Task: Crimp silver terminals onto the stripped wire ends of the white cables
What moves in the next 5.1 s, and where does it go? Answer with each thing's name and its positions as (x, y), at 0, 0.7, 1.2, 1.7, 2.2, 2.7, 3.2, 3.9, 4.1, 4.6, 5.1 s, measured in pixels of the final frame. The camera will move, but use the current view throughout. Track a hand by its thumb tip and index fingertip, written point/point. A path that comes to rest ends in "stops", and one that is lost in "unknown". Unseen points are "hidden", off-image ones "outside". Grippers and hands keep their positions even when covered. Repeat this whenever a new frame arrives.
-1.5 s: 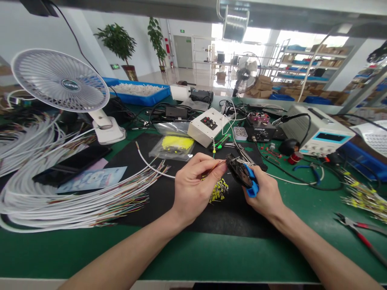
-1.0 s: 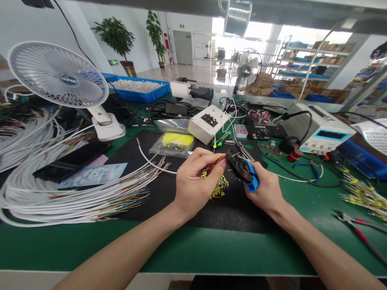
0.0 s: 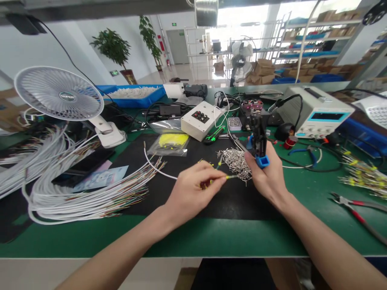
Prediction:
blue-handled crimping pliers: (259, 147) (261, 143) (261, 142) (260, 144) (231, 176) (228, 179) (228, 180) (229, 182) (238, 183) (245, 170) (239, 173)
white multi-core cable: (172, 177) (175, 186) stops
yellow-collared terminal: hidden hidden hidden (222, 152) (205, 140) (211, 148) (212, 147) (210, 148) (211, 158) hidden hidden
left hand: (221, 180)/(225, 178) (226, 180)/(220, 179) (222, 176)/(221, 174) (221, 157)/(220, 156) (206, 145)/(207, 144) (210, 153)/(212, 151) (209, 151)/(210, 150) (209, 153)/(209, 152) (208, 154)/(210, 150) (208, 150)/(212, 151) (210, 161)/(212, 164)
right hand: (248, 156)/(250, 138) (250, 154)/(251, 141) (250, 153)/(249, 147) (247, 155)/(242, 147) (236, 196)/(210, 185) (237, 201)/(206, 195) (240, 197)/(210, 200) (238, 201)/(217, 208) (236, 202)/(226, 195) (260, 176)/(247, 159) (256, 176)/(245, 163)

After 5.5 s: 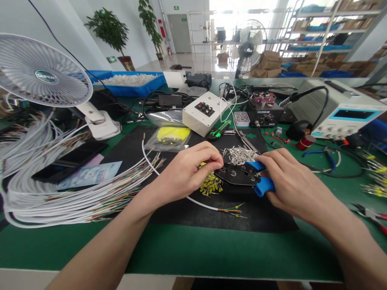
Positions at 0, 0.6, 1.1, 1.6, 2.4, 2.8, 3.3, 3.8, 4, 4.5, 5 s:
blue-handled crimping pliers: (253, 177) (254, 172) (279, 148) (276, 146) (271, 154) (268, 156) (261, 158) (246, 171) (245, 173) (241, 172) (240, 179)
white multi-core cable: (181, 194) (181, 194) (177, 189) (176, 179) (177, 181) (176, 181) (169, 179) (149, 170) (149, 170) (152, 171) (154, 168)
yellow-collared terminal: hidden hidden (266, 109) (267, 107) (266, 112) (262, 114) (253, 118) (224, 141) (223, 142) (220, 144) (218, 147)
left hand: (219, 164)/(222, 168) (216, 154)/(217, 157) (227, 211)/(224, 212) (233, 176)/(234, 175) (235, 175)/(240, 172) (235, 174)/(242, 171) (224, 161)/(228, 158) (207, 155)/(209, 150) (207, 155)/(209, 151) stops
right hand: (272, 182)/(257, 163) (266, 179)/(257, 162) (265, 158)/(284, 178) (255, 164)/(259, 167) (244, 177)/(246, 173) (242, 177)/(244, 174) (244, 173)/(243, 176) (234, 186)/(237, 191) (233, 187)/(236, 187) (232, 189)/(238, 175) (241, 197)/(235, 168)

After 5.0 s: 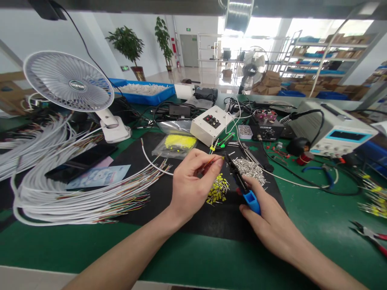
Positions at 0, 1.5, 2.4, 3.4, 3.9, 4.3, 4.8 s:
blue-handled crimping pliers: (245, 188) (253, 182) (254, 180) (276, 169) (278, 166) stops
white multi-core cable: (169, 173) (170, 173) (167, 177) (178, 181) (181, 196) stops
yellow-collared terminal: (226, 158) (225, 164) (231, 164) (241, 183) (244, 236) (241, 234) (241, 234)
left hand: (220, 164)/(223, 162) (223, 171)/(228, 166) (225, 173)/(228, 168) (237, 190)/(241, 187) (217, 206)/(221, 204) (215, 209)/(217, 210) (230, 169)/(226, 170)
right hand: (246, 206)/(240, 178) (260, 194)/(254, 171) (255, 187)/(253, 179) (263, 174)/(265, 155) (264, 174)/(264, 159) (271, 168)/(264, 161) (272, 169)/(262, 159)

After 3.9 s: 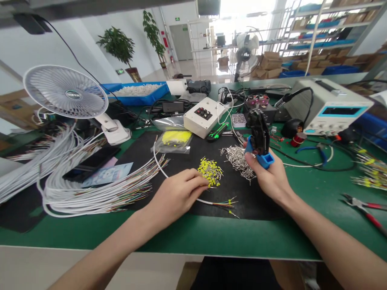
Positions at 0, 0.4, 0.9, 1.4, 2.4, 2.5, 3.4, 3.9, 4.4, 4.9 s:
blue-handled crimping pliers: (260, 148) (264, 146) (260, 146) (254, 149) (245, 158) (239, 166) (230, 178) (229, 178) (230, 179) (231, 180)
yellow-collared terminal: hidden hidden (210, 155) (236, 160) (212, 135) (207, 136) (214, 143) stops
left hand: (206, 189)/(211, 188) (206, 193)/(209, 194) (212, 155)/(209, 156) (228, 163)/(230, 161) (207, 143)/(208, 140) (203, 140)/(203, 137) (210, 150)/(210, 148) stops
right hand: (247, 157)/(248, 144) (252, 151)/(248, 146) (251, 151)/(245, 143) (241, 159)/(237, 165) (237, 170)/(232, 167) (237, 180)/(222, 173) (238, 196)/(209, 195) (236, 194)/(208, 194) (238, 193)/(213, 201) (238, 197)/(213, 202)

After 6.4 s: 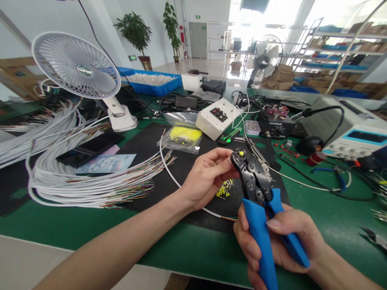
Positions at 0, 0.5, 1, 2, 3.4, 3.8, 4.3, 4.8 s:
blue-handled crimping pliers: (263, 201) (263, 182) (260, 181) (256, 179) stops
left hand: (236, 160)/(236, 158) (231, 148)/(233, 149) (235, 155)/(236, 156) (226, 167)/(231, 170) (224, 170)/(229, 172) (222, 171)/(229, 173) (226, 167)/(230, 172) (227, 166)/(231, 170)
right hand: (271, 221)/(244, 226) (281, 195)/(269, 169) (278, 190)/(269, 169) (270, 187)/(268, 182) stops

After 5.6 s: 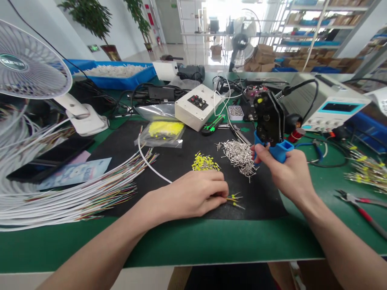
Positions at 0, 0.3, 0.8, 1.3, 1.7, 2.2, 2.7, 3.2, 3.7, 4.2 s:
blue-handled crimping pliers: (273, 140) (277, 137) (268, 141) (258, 147) (246, 154) (237, 166) (234, 167) (237, 165) stops
white multi-core cable: (171, 182) (173, 171) (173, 173) (170, 172) (145, 168) (124, 170) (126, 171) (127, 168) stops
yellow-collared terminal: (260, 100) (269, 94) (263, 99) (251, 107) (231, 120) (213, 136) (211, 141) (211, 146) (208, 149) (209, 149)
left hand: (224, 200)/(225, 201) (225, 167)/(225, 168) (227, 172)/(228, 172) (226, 168)/(230, 165) (206, 150)/(207, 146) (199, 148)/(199, 145) (200, 149)/(201, 146) (205, 153)/(207, 149) stops
right hand: (257, 148)/(259, 162) (255, 152)/(255, 158) (245, 157)/(247, 160) (235, 168)/(236, 167) (234, 169)/(236, 177) (226, 180)/(228, 180) (227, 179)/(238, 158) (244, 176)/(238, 149) (245, 174)/(239, 153) (245, 173)/(240, 154)

